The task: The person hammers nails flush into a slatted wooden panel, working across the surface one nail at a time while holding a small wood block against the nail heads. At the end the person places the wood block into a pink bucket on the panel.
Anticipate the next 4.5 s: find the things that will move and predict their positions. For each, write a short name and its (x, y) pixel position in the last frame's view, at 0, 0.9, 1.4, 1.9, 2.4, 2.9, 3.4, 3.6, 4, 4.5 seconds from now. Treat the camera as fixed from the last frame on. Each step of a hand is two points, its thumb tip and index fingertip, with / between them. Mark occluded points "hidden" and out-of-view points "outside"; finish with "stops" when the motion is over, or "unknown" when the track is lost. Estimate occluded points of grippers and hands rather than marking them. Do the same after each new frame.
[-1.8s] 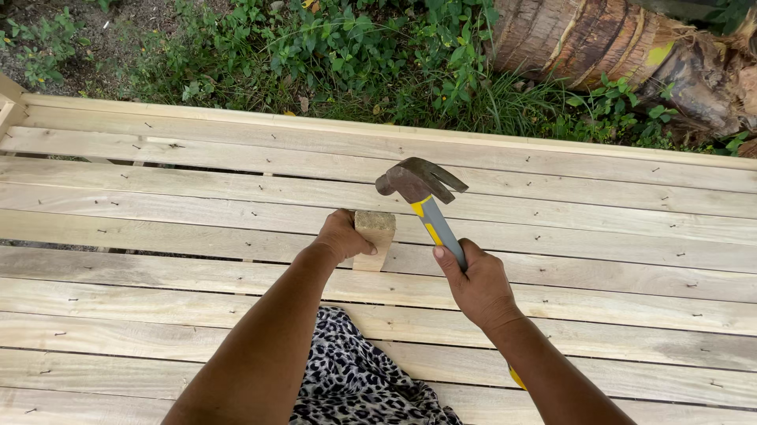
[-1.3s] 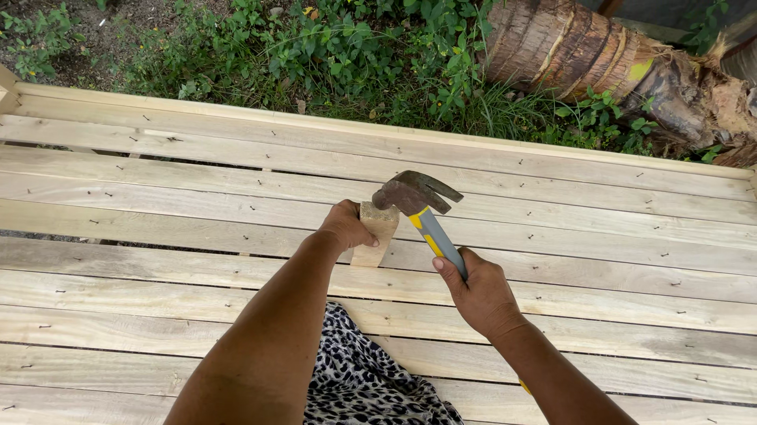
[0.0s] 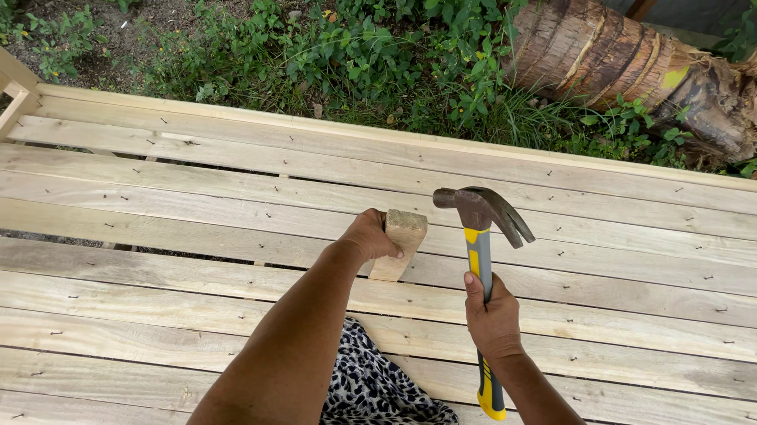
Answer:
claw hammer with yellow and gray handle: (479, 266) (446, 290) (446, 285) (451, 310) (445, 330) (463, 354) (451, 328) (453, 323) (445, 320) (451, 333)
small wood block: (400, 244) (405, 243) (405, 243) (406, 246) (405, 246) (402, 262) (387, 263) (397, 262) (404, 254) (404, 254)
left hand: (402, 258)/(386, 226) (407, 257)/(388, 225) (406, 256)/(387, 223) (405, 261)/(393, 234) (407, 263)/(389, 232) (400, 279)/(391, 250) (388, 279)/(375, 247) (396, 276)/(382, 244) (403, 270)/(386, 231) (404, 270)/(389, 234)
right hand: (467, 275)/(470, 290) (442, 305)/(457, 323) (444, 299)/(461, 320) (447, 328)/(466, 346) (444, 348)/(465, 362) (458, 374)/(477, 389) (443, 343)/(465, 359) (449, 342)/(472, 361) (441, 341)/(466, 359) (448, 355)/(464, 362)

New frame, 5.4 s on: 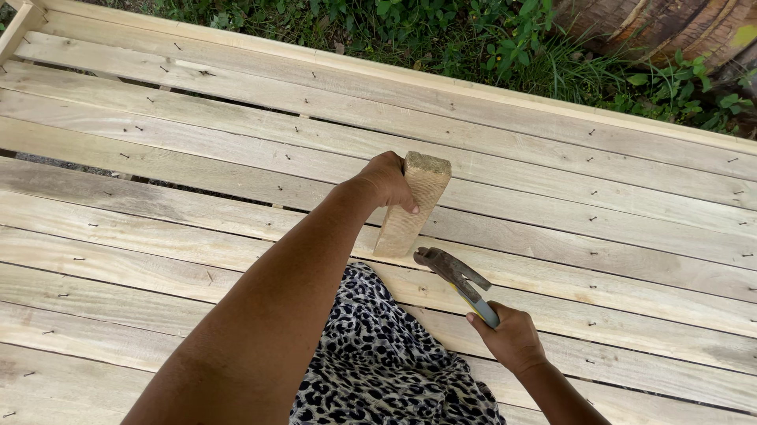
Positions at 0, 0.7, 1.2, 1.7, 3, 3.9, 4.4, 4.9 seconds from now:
claw hammer with yellow and gray handle: (473, 297) (468, 300) (559, 260) (545, 267) (531, 298) (596, 161) (572, 158) (558, 159)
small wood block: (416, 203) (428, 209) (534, 135) (561, 123) (571, 134) (565, 136) (547, 132) (538, 130)
left hand: (419, 215)/(406, 183) (432, 221)/(424, 186) (542, 156)/(535, 131) (569, 143)/(562, 118) (569, 148)/(568, 131) (554, 148)/(552, 139) (553, 149)/(551, 141) (553, 143)/(539, 142)
right hand: (468, 316)/(483, 327) (467, 330)/(481, 337) (535, 265)/(545, 285) (529, 281)/(536, 297) (504, 313)/(513, 332) (560, 164)/(550, 188) (549, 167)/(545, 187) (538, 169)/(533, 184)

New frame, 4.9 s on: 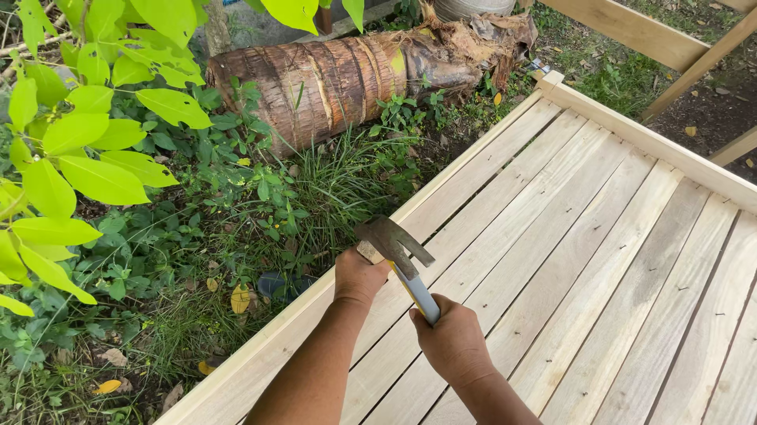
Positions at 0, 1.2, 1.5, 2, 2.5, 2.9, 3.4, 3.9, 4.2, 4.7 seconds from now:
claw hammer with yellow and gray handle: (414, 283) (466, 341) (448, 311) (473, 233) (447, 258) (436, 279) (443, 272) (440, 275) (479, 286) (490, 293)
small wood block: (369, 251) hidden hidden hidden hidden hidden hidden hidden (383, 264) (388, 264)
left hand: (390, 251)/(380, 256) (402, 216)/(390, 232) (387, 202)/(386, 230) (391, 203)/(390, 237) (394, 205)/(394, 234) (395, 209)/(398, 239) (395, 205)/(393, 232) (408, 215)/(394, 234) (393, 258)/(391, 231) (402, 260)/(402, 249)
right hand: (412, 309)/(421, 319) (458, 401)/(468, 396) (464, 375)/(480, 363) (459, 290)/(475, 295) (444, 305)/(458, 307) (447, 329)/(458, 323) (446, 316)/(457, 308) (448, 330)/(458, 326) (469, 337)/(484, 342) (485, 347)/(498, 348)

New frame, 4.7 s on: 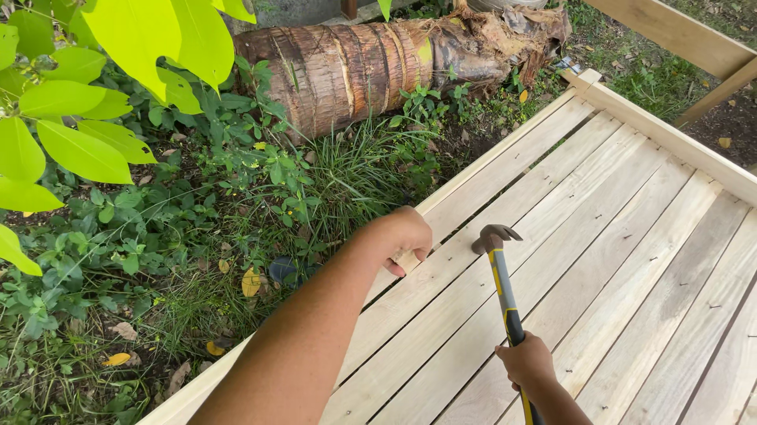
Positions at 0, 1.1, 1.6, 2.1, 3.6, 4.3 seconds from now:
claw hammer with yellow and gray handle: (505, 295) (505, 301) (499, 302) (504, 305) (518, 310) (510, 268)
small wood block: (405, 259) hidden (460, 217) (392, 177) (486, 214) (468, 231)
left hand: (420, 256)/(419, 244) (433, 258)/(426, 247) (470, 251)/(462, 203) (398, 160)/(395, 120) (499, 221)/(502, 185) (477, 223)/(462, 212)
right hand: (496, 349)/(509, 351) (498, 354)/(510, 357) (481, 346)/(495, 348) (492, 354)/(505, 356) (495, 355)/(512, 365) (499, 329)/(512, 324)

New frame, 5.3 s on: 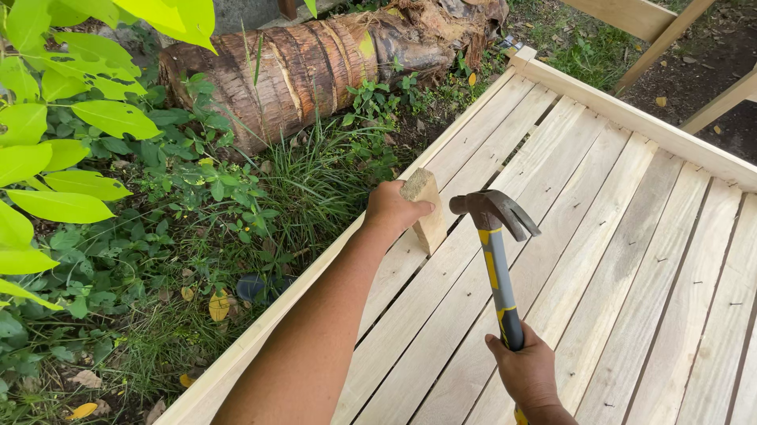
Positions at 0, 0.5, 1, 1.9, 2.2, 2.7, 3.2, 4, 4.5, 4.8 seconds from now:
claw hammer with yellow and gray handle: (499, 279) (453, 299) (444, 298) (525, 315) (526, 316) (525, 272) (529, 244) (512, 253) (535, 263) (537, 259)
small wood block: (426, 210) (443, 204) (464, 185) (480, 212) (469, 224) (472, 226) (471, 215) (471, 217) (475, 213) (473, 211)
left hand: (434, 209)/(420, 195) (450, 188)/(436, 154) (454, 197)/(453, 180) (483, 214)/(475, 186) (464, 228)/(463, 204) (463, 226)/(468, 208) (470, 217)/(461, 200) (486, 236)/(479, 220) (486, 224)/(476, 213) (482, 226)/(471, 205)
right hand: (489, 339)/(503, 337) (459, 348)/(469, 349) (454, 349)/(464, 342) (508, 376)/(527, 376) (510, 377)/(526, 376) (504, 329)/(519, 331) (509, 307)/(521, 312) (512, 322)/(525, 324) (553, 340)/(567, 336) (550, 337)/(562, 328)

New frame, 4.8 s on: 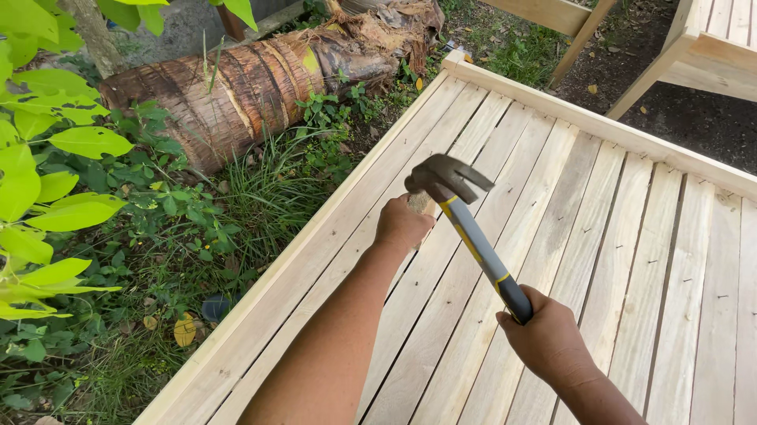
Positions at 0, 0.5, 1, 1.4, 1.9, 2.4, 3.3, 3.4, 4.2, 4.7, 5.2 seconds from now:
claw hammer with yellow and gray handle: (477, 242) (471, 249) (485, 301) (448, 313) (434, 306) (429, 306) (481, 310) (482, 312) (492, 279) (482, 299) (505, 310)
small wood block: (421, 205) (417, 211) (416, 209) (414, 210) (416, 209) (418, 211) (406, 211) (408, 211) (431, 212) (467, 100) (444, 213)
left hand: (430, 219)/(419, 201) (428, 224)/(416, 208) (425, 226)/(413, 213) (413, 221)/(404, 207) (417, 221)/(400, 201) (420, 224)/(408, 208) (418, 203)/(407, 200) (424, 209)/(411, 204) (427, 236)/(438, 209) (463, 119)/(483, 74) (445, 223)/(448, 187)
right hand: (493, 312)/(506, 302) (486, 318)/(499, 311) (491, 371)/(505, 353) (467, 373)/(476, 366) (451, 355)/(457, 350) (453, 361)/(455, 353) (486, 375)/(498, 374) (485, 375)/(496, 375) (464, 315)/(479, 320) (458, 333)/(473, 339) (480, 355)/(496, 358)

